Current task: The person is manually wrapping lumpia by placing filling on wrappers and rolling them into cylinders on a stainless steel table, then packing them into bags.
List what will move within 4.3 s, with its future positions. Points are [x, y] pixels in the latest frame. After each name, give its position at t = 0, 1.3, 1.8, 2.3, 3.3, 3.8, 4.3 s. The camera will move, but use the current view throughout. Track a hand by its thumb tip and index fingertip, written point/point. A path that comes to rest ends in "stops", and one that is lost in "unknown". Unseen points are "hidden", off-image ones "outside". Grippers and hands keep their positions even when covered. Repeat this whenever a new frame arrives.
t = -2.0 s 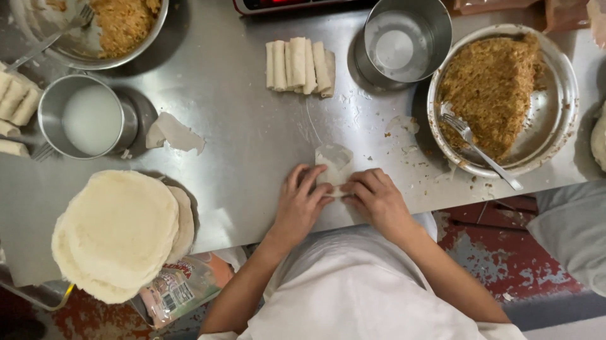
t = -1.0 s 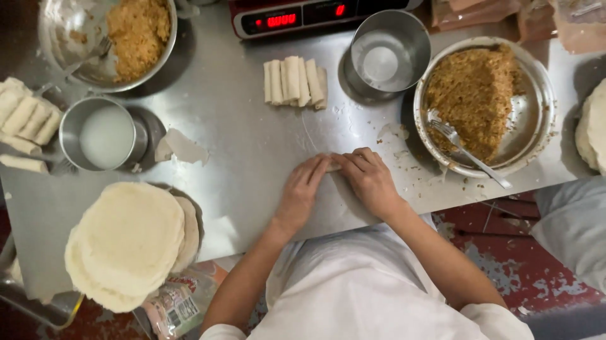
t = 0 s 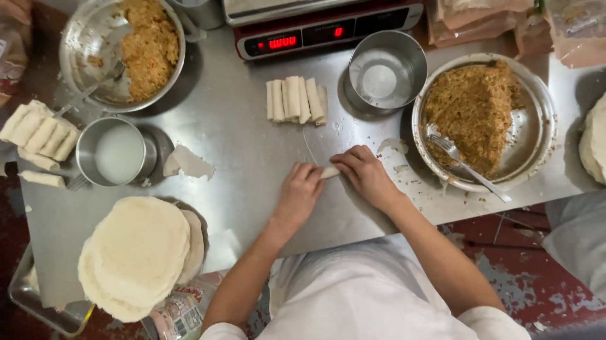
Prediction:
printed plastic pork lumpia bag: [578, 30] outside [437, 178] [327, 195] stops
left hand: [325, 179]/[324, 172] [211, 206]/[204, 193] [227, 195]/[229, 181] [236, 211]/[234, 197] [267, 194]/[250, 173] [289, 198]/[289, 170] [292, 197]/[290, 169]
right hand: [336, 164]/[335, 160] outside [428, 116]/[420, 125] [395, 210]/[386, 204] [377, 200]/[376, 194] [393, 189]/[385, 186] [415, 186]/[397, 188]

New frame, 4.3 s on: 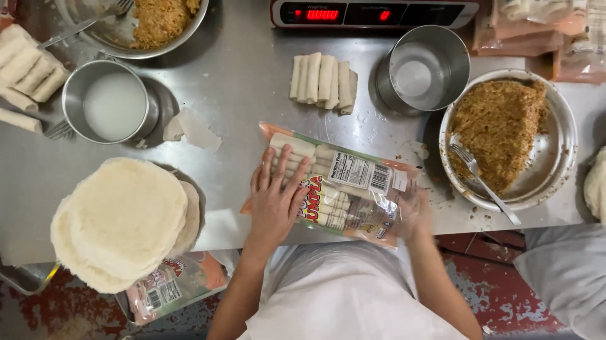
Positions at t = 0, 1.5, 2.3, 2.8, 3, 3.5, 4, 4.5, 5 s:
bunch of lumpia rolls: hidden hidden [314, 74] [396, 159] [403, 165] [402, 166] [357, 144] [359, 152] [420, 158]
left hand: [308, 189]/[310, 159] [257, 214]/[249, 188] [305, 98]/[309, 85] [360, 162]/[352, 131] [348, 79]/[322, 63] [304, 80]/[292, 72] [360, 152]/[352, 139] [347, 150]/[354, 120] [324, 67]/[306, 77]
right hand: [423, 194]/[401, 192] [338, 108]/[336, 98] [415, 183]/[414, 174] [401, 160]/[396, 137] [404, 168]/[402, 142] [400, 174]/[413, 142] [369, 164]/[382, 131] [361, 173]/[376, 140] [412, 172]/[439, 138]

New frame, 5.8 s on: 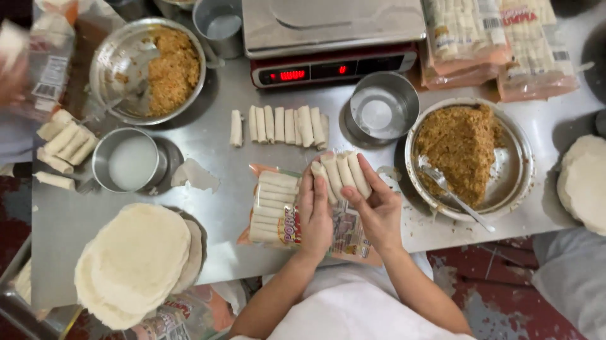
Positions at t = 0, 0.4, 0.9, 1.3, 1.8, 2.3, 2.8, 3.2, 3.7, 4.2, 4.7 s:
printed plastic pork lumpia bag: [311, 215] [311, 215] [311, 215] [311, 215] [317, 211] [322, 210] [318, 206] [315, 206] [318, 207] [323, 210] [317, 210]
bunch of lumpia rolls: [341, 176] [334, 183] [333, 191] [440, 218] [357, 214] hidden hidden hidden hidden hidden hidden
left hand: [317, 177]/[319, 154] [325, 183]/[322, 157] [314, 193]/[314, 159] [187, 215]/[168, 190] [249, 225]/[242, 203] [326, 230]/[335, 211] [410, 192]/[400, 181] [405, 190]/[405, 177] [377, 204]/[381, 212] [275, 211]/[268, 194] [276, 212]/[267, 195]
right hand: [342, 189]/[360, 156] [340, 198]/[355, 167] [328, 208]/[353, 176] [438, 231]/[453, 202] [348, 218]/[360, 220] [363, 224]/[370, 217] [387, 224]/[391, 217] [365, 222]/[368, 214] [370, 226]/[370, 219] [360, 234]/[339, 224] [357, 224]/[333, 221]

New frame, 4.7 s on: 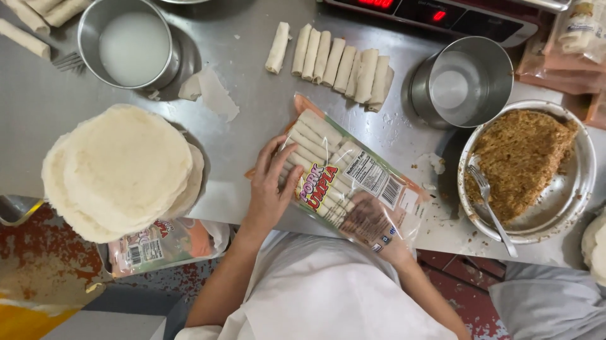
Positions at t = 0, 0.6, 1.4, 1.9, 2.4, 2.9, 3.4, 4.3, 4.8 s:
printed plastic pork lumpia bag: [343, 178] [344, 180] [340, 178] [343, 183] [338, 180] [342, 183] [350, 186] [359, 192] [359, 192]
small bunch of three lumpia rolls: hidden hidden hidden [422, 237] [379, 168] [259, 26] [259, 35] stops
single lumpia roll: hidden hidden hidden hidden hidden [320, 57] [330, 55] [433, 181] [440, 182]
left hand: [300, 168]/[296, 146] [330, 194]/[345, 170] [323, 187]/[332, 156] [329, 191]/[335, 165] [370, 180]/[382, 148] [281, 29]/outside [316, 65]/[321, 63] [393, 67]/[363, 48] [283, 34]/[272, 8]
right hand: [379, 205]/[352, 193] [355, 203]/[340, 188] [367, 238]/[360, 205] [439, 251]/[435, 228] [410, 193]/[420, 147] [419, 212]/[413, 188] [420, 203]/[416, 184] [434, 189]/[439, 166] [438, 191]/[446, 169]

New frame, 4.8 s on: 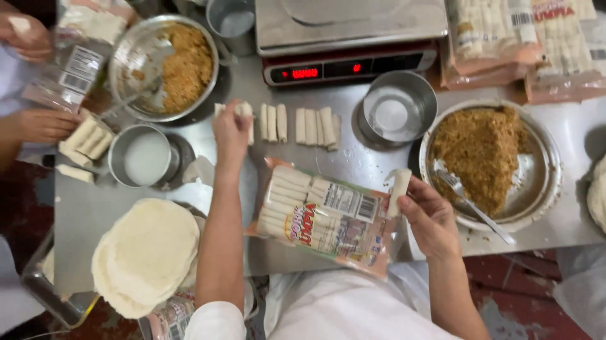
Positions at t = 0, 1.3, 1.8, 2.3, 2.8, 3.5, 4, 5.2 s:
single lumpia roll: [399, 193] [406, 195] [402, 191] [313, 128] stops
left hand: [250, 116]/[237, 101] [341, 143]/[345, 122] [324, 124]/[309, 94] [250, 205]/[248, 192] [257, 226]/[260, 218] [262, 228]/[263, 219] [264, 229]/[265, 218] [324, 244]/[316, 229]
right hand: [403, 200]/[405, 180] [410, 204]/[416, 181] [401, 197]/[409, 175] [317, 134]/[318, 114] [371, 247]/[373, 240] [344, 230]/[337, 216] [350, 220]/[337, 216] [342, 222]/[331, 218]

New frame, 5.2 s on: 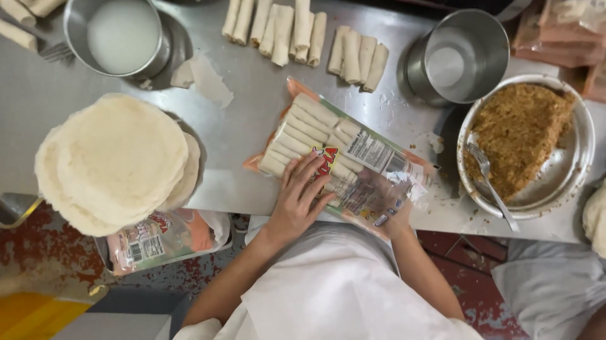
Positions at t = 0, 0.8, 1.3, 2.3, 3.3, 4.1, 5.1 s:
printed plastic pork lumpia bag: [339, 161] [343, 162] [342, 163] outside outside hidden hidden
round lumpia wrapper: [119, 159] [119, 159] [119, 159] hidden hidden [110, 165] [244, 124]
left hand: [337, 193]/[332, 175] [312, 184]/[303, 163] [246, 176]/[236, 158] [483, 117]/[486, 106] outside [172, 172]/[163, 156] [281, 173]/[285, 156]
right hand: [362, 173]/[347, 166] [389, 176]/[361, 170] [464, 193]/[433, 188] outside outside [387, 197]/[379, 180] [300, 170]/[301, 136]

